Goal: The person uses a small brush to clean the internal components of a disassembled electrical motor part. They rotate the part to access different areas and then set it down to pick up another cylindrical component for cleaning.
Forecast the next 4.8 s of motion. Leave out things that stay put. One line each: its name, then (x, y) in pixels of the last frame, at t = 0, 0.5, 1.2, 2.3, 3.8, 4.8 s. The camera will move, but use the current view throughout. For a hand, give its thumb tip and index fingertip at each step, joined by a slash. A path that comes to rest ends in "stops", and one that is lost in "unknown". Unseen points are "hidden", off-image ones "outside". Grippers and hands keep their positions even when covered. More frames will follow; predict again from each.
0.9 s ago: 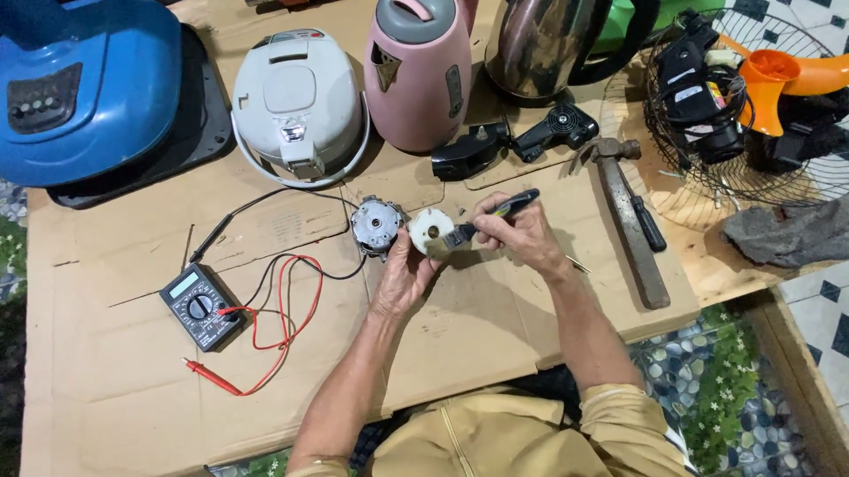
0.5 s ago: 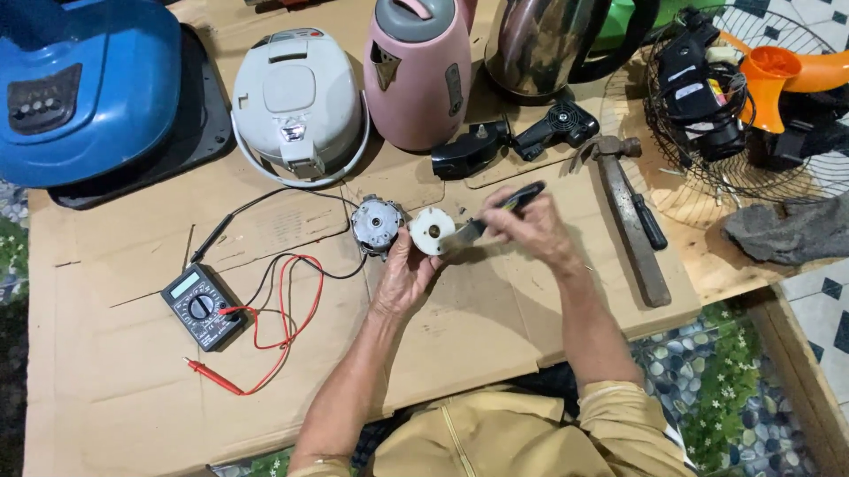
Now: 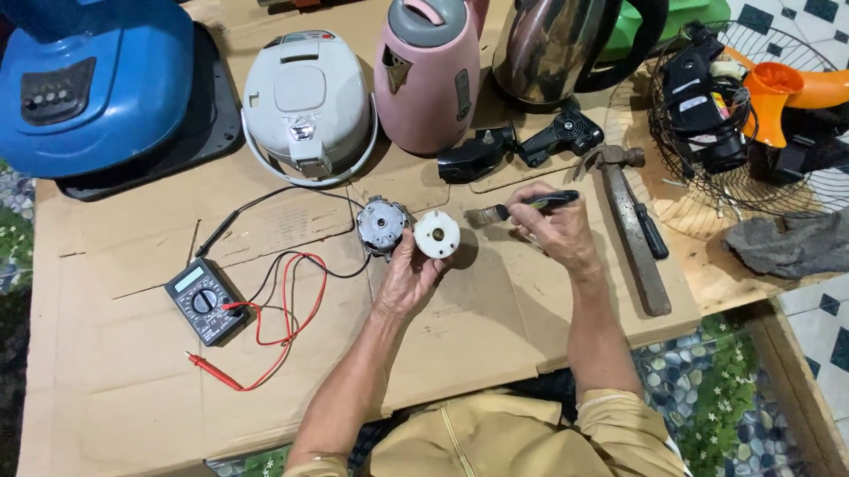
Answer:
small black-handled paintbrush: (519, 208) (517, 213) (491, 240) (500, 219) (484, 243) (486, 237)
right hand: (510, 205)/(509, 204) (510, 215)/(506, 211) (481, 246)/(478, 236) (496, 221)/(494, 215) (478, 245)/(477, 237) (481, 237)/(480, 229)

